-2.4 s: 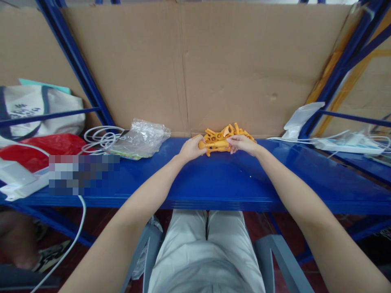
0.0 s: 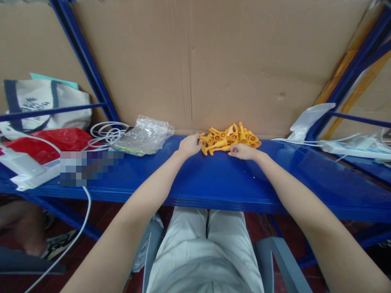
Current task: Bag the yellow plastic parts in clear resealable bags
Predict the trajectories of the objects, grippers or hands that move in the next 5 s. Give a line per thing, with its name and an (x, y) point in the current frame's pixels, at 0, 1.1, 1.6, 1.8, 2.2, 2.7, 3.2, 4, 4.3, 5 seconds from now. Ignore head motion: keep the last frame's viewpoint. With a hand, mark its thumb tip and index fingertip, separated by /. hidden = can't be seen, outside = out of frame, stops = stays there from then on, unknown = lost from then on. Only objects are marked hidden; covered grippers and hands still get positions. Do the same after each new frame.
clear resealable bag: (144, 135) (144, 135) (144, 135) (144, 135) (144, 135) (144, 135) (143, 136) (150, 138) (151, 136) (190, 145)
yellow plastic part: (220, 149) (220, 149) (220, 149) (220, 149) (220, 149) (220, 149) (218, 149) (226, 148) (232, 148) (233, 149)
left hand: (201, 142)/(201, 137) (157, 134)/(144, 125) (195, 144)/(194, 138) (193, 147)/(194, 146) (193, 148)/(194, 145) (192, 144)/(195, 141) (174, 144)/(166, 141) (172, 140)/(167, 139) (168, 140)/(165, 137) (201, 154)/(202, 156)
right hand: (229, 153)/(231, 156) (229, 153)/(230, 155) (229, 153)/(230, 155) (229, 153)/(230, 155) (229, 153)/(230, 155) (228, 149)/(228, 152) (221, 151)/(213, 141) (225, 148)/(227, 143) (232, 149)/(235, 143) (234, 150)/(235, 142)

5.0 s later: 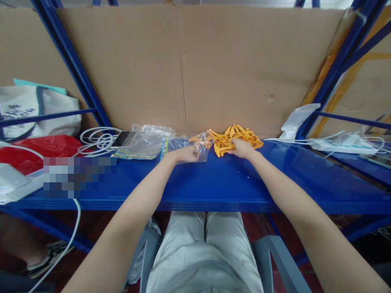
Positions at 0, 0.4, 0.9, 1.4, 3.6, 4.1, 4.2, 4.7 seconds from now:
clear resealable bag: (183, 148) (183, 150) (180, 150) (179, 150) (198, 143) (200, 146) (200, 147) (204, 149)
yellow plastic part: (228, 151) (232, 152) (219, 149) (216, 151) (209, 148) (207, 152) (205, 152) (203, 154)
left hand: (197, 157)/(197, 159) (204, 156)/(197, 157) (206, 156)/(200, 158) (205, 154)/(201, 159) (180, 137)/(181, 136) (184, 142)/(185, 139) (186, 143)/(186, 139) (192, 150)/(191, 146)
right hand: (229, 151)/(229, 143) (231, 141)/(231, 136) (225, 151)/(222, 150) (221, 155)/(216, 153) (214, 152)/(212, 151) (214, 155)/(211, 153) (213, 154)/(210, 151) (212, 156)/(209, 154)

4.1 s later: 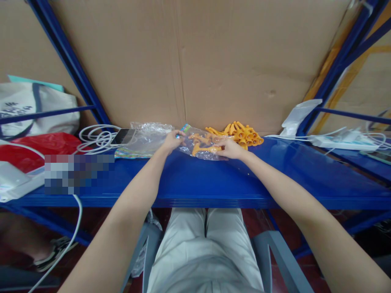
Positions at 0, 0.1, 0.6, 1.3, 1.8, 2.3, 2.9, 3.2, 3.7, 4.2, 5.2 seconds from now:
clear resealable bag: (200, 143) (200, 144) (204, 146) (207, 148) (205, 147) (204, 147) (200, 146) (198, 145) (197, 146) (200, 151) (198, 153)
yellow plastic part: (206, 149) (205, 149) (203, 151) (201, 150) (198, 150) (194, 153) (188, 151) (187, 151) (185, 152) (196, 157) (190, 158)
yellow plastic part: hidden hidden hidden hidden hidden hidden (234, 149) (231, 147) (228, 144) (212, 146) (194, 147)
left hand: (184, 139)/(184, 136) (186, 140)/(186, 136) (192, 147)/(190, 143) (192, 146)/(191, 143) (190, 144)/(189, 142) (190, 145)/(187, 142) (181, 145)/(182, 139) (179, 145)/(179, 139) (180, 145)/(180, 141) (187, 149)/(191, 144) (186, 147)/(185, 139)
right hand: (214, 152)/(211, 150) (213, 151)/(210, 148) (212, 153)/(209, 151) (213, 155)/(207, 148) (209, 153)/(210, 151) (211, 157)/(205, 156) (236, 147)/(237, 147) (237, 151)/(237, 150) (230, 147)/(229, 144) (215, 150)/(211, 148) (210, 153)/(207, 146)

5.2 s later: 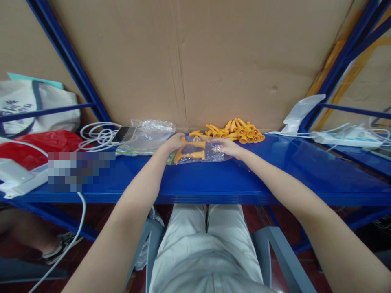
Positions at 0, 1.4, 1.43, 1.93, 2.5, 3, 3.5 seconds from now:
clear resealable bag: (199, 150) (199, 152) (199, 151) (202, 151) (203, 150) (206, 148) (208, 147)
yellow plastic part: hidden (203, 133) (202, 133) (221, 107) (228, 145) (232, 136) (231, 138)
left hand: (186, 144)/(186, 136) (195, 144)/(193, 140) (195, 144)/(193, 140) (195, 144)/(193, 140) (195, 144)/(193, 140) (201, 142)/(200, 138) (206, 140)/(204, 137)
right hand: (211, 150)/(208, 143) (201, 139)/(200, 135) (201, 137)/(200, 134) (213, 108)/(218, 105) (227, 143)/(228, 146) (239, 135)/(233, 133) (241, 135)/(234, 133)

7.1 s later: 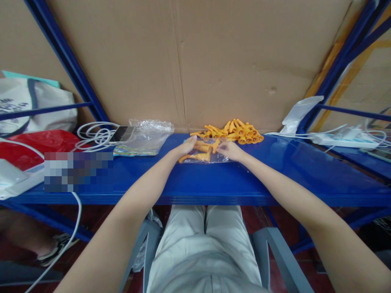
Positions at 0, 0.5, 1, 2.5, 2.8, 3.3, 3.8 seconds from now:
yellow plastic part: (196, 133) (196, 133) (196, 133) (199, 134) (199, 135) (205, 123) (234, 113)
right hand: (217, 150)/(216, 152) (216, 148)/(215, 151) (213, 148)/(215, 151) (201, 137)/(204, 134) (203, 138)/(205, 132) (207, 119)/(207, 113) (227, 115)/(230, 104)

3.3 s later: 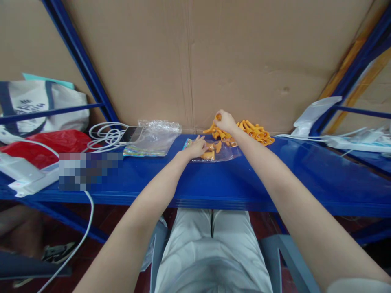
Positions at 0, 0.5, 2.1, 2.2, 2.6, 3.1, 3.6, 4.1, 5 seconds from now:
yellow plastic part: (214, 124) (245, 115) hidden (228, 149) (227, 149) (223, 151) (222, 150) (222, 148) (215, 147)
left hand: (207, 147)/(205, 152) (209, 145)/(205, 150) (215, 147)/(210, 140) (215, 147)/(209, 139) (213, 144)/(200, 140) (205, 136)/(201, 136) (207, 140)/(208, 137) (213, 146)/(213, 142) (205, 142)/(207, 141)
right hand: (216, 120)/(215, 114) (238, 116)/(241, 105) unknown

